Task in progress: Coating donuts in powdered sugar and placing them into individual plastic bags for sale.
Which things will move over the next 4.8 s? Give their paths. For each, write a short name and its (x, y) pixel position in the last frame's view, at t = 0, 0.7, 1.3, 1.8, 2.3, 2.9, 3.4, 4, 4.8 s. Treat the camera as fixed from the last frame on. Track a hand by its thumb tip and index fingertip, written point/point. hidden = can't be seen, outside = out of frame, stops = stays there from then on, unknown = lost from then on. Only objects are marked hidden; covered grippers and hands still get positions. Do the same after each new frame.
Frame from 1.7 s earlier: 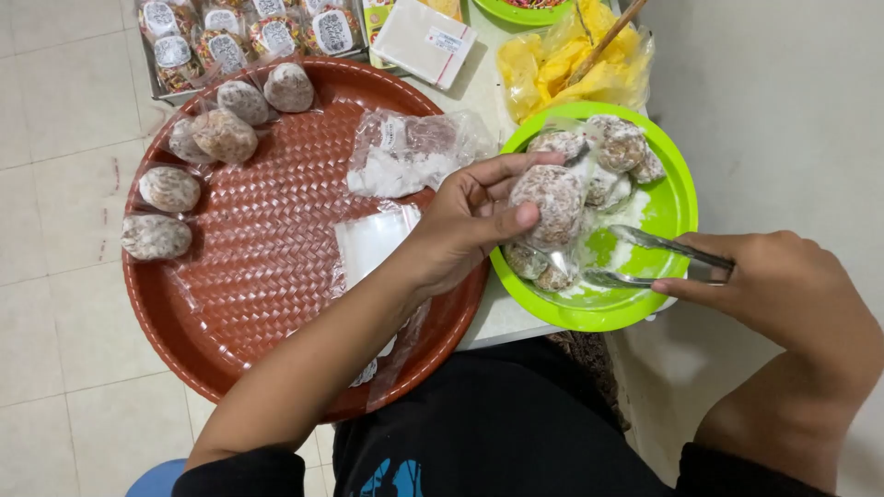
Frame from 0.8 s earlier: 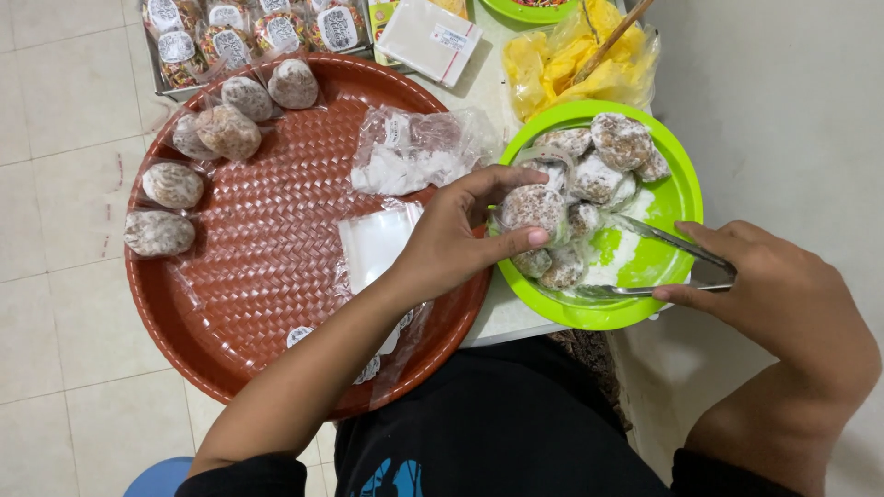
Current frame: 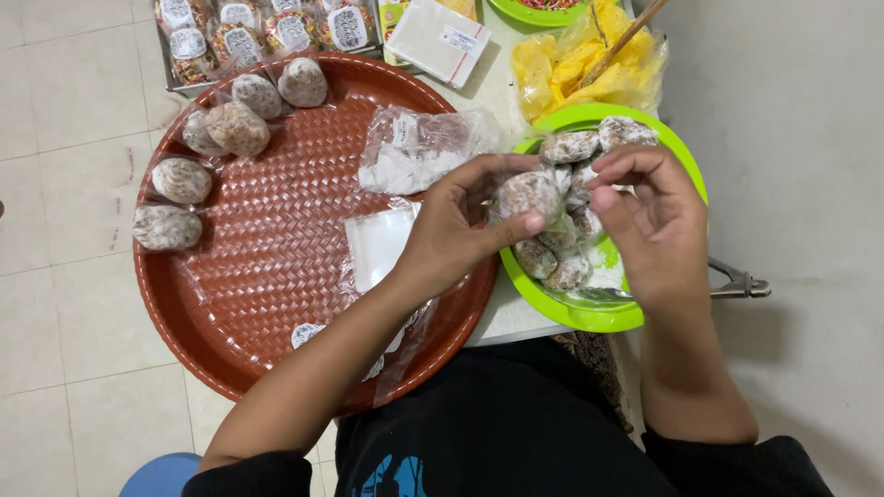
powdered donut in a clear bag: (526, 202) (492, 173) (485, 199) (472, 222) (373, 181) (310, 114) (294, 107) stops
left hand: (541, 221)/(536, 165) (500, 226)/(456, 132) (458, 203)/(462, 176) (445, 207)/(448, 193) (331, 175)/(339, 171) (275, 100)/(278, 94) (257, 91)/(258, 87) (269, 133)/(250, 71) (370, 232)/(374, 212)
right hand: (597, 189)/(606, 179) (473, 219)/(516, 160) (483, 230)/(492, 170) (477, 250)/(489, 181) (474, 267)/(493, 186) (485, 273)/(496, 200) (481, 275)/(488, 206) (484, 274)/(489, 207) (625, 186)/(607, 195)

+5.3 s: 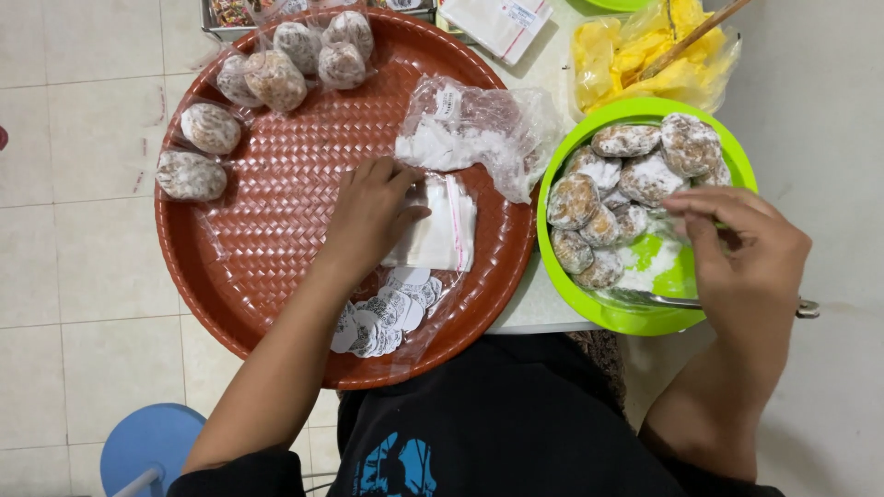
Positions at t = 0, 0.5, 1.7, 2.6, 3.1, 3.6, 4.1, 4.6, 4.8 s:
small clear plastic bag: (431, 225) (426, 218) (568, 201) (591, 213) (601, 212) (600, 221) stops
left hand: (424, 215)/(421, 178) (423, 201)/(417, 195) (544, 219)/(542, 184) (511, 188)/(529, 161) (525, 226)/(544, 169) (526, 233)/(546, 172) (528, 247)/(552, 178) (534, 218)/(550, 170) (539, 230)/(560, 198)
right hand: (690, 207)/(670, 199) (661, 204)/(675, 175) (548, 224)/(555, 211) (580, 228)/(606, 215) (568, 238)/(571, 219) (547, 251)/(547, 216) (547, 250)/(535, 218) (544, 259)/(529, 222) (546, 264)/(537, 234)

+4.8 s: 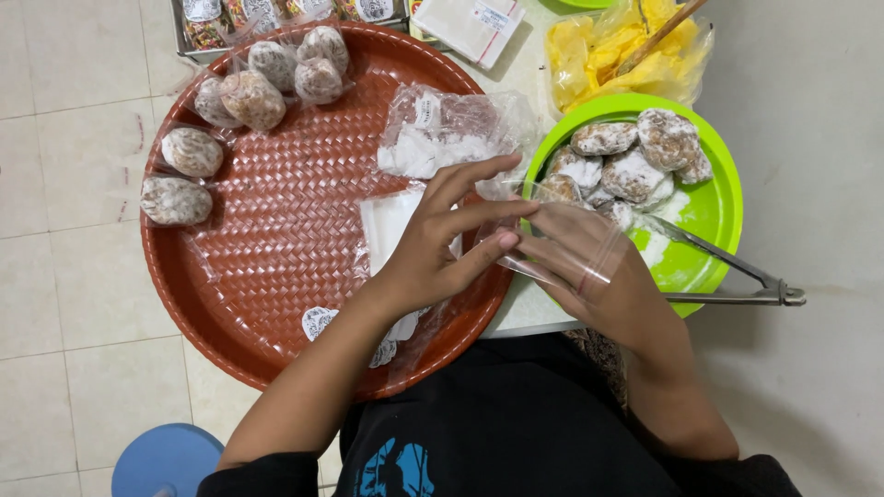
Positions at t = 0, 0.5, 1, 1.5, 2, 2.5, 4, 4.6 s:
metal tongs: (714, 272) (714, 272) (714, 272) (714, 272) (714, 272) (699, 275) (723, 239) (671, 229)
small clear plastic bag: (555, 240) (552, 240) (536, 234) (540, 237) (519, 215) (398, 213) (400, 200) (403, 201)
left hand: (515, 238)/(533, 205) (516, 237)/(528, 217) (504, 220)/(511, 210) (509, 229)/(523, 212) (490, 212)/(491, 200) (357, 204)/(352, 204) (362, 187)/(358, 181) (365, 187)/(361, 182)
right hand: (526, 270)/(514, 241) (525, 260)/(502, 253) (515, 251)/(503, 234) (511, 249)/(503, 227) (550, 260)/(560, 226) (709, 268)/(733, 261) (703, 269)/(722, 213) (714, 230)/(682, 209)

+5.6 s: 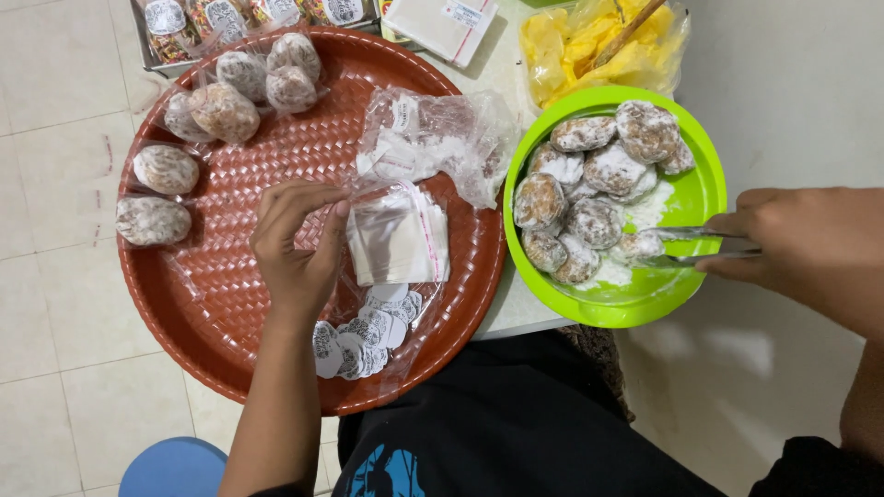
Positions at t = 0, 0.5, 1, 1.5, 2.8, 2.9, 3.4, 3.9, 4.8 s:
metal tongs: (711, 246) (690, 233) (682, 230) (659, 237) (680, 251) (689, 239) (695, 239) (653, 228) (730, 224)
powdered sugar donut: (638, 247) (634, 230) (625, 248) (625, 248) (625, 237) (635, 224) (633, 228) (632, 229) (635, 235)
right hand: (705, 265)/(706, 239) (663, 261)/(696, 223) (643, 246)/(676, 228) (638, 258)/(647, 227) (666, 277)/(718, 274) (674, 267)/(731, 267) (677, 266)/(732, 258) (651, 246)/(680, 236) (724, 247)/(727, 217)

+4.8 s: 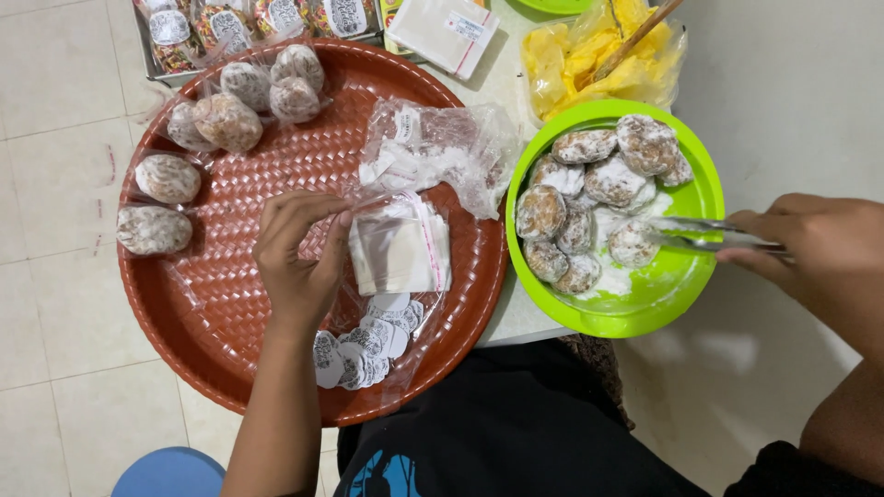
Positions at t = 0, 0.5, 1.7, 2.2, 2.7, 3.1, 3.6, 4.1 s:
metal tongs: (725, 236) (714, 237) (719, 239) (725, 257) (705, 254) (724, 272) (711, 268) (700, 255)
powdered sugar donut: (633, 244) (633, 244) (633, 240) (622, 257) (621, 258) (619, 275) (616, 266) (636, 247)
right hand: (720, 258)/(723, 229) (708, 252)/(710, 228) (702, 266)/(708, 216) (709, 283)/(717, 229) (679, 279)/(681, 237) (717, 295)/(699, 240) (687, 298)/(696, 259) (686, 282)/(712, 260)

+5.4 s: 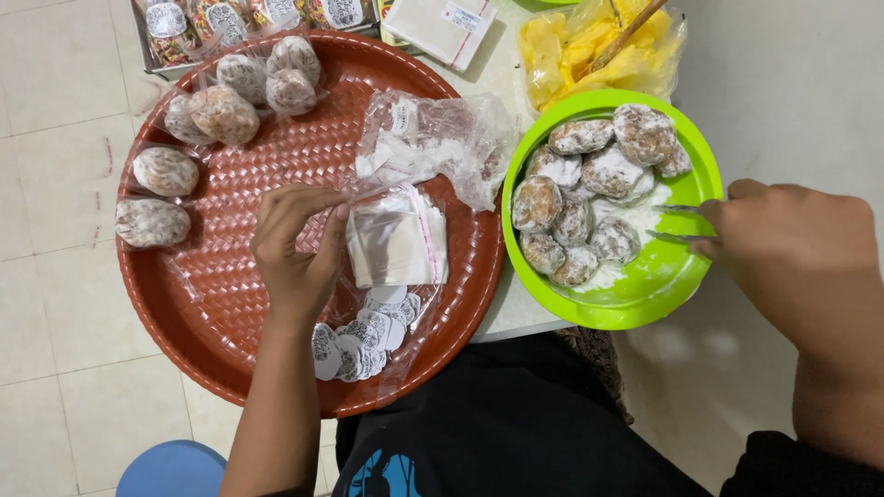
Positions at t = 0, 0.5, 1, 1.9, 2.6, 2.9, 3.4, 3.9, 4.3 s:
metal tongs: (702, 225) (683, 231) (714, 240) (697, 235) (724, 240) (700, 248) (684, 247) (714, 234) (721, 247)
powdered sugar donut: (615, 240) (615, 240) (615, 240) (615, 240) (615, 240) (618, 241) (637, 239) (620, 241) (622, 257)
right hand: (699, 254)/(731, 250) (681, 255)/(722, 258) (699, 258)/(704, 230) (684, 251)/(685, 224) (707, 263)/(715, 219) (678, 274)/(687, 229) (681, 277)/(728, 273) (686, 259)/(702, 209) (719, 272)/(700, 224)

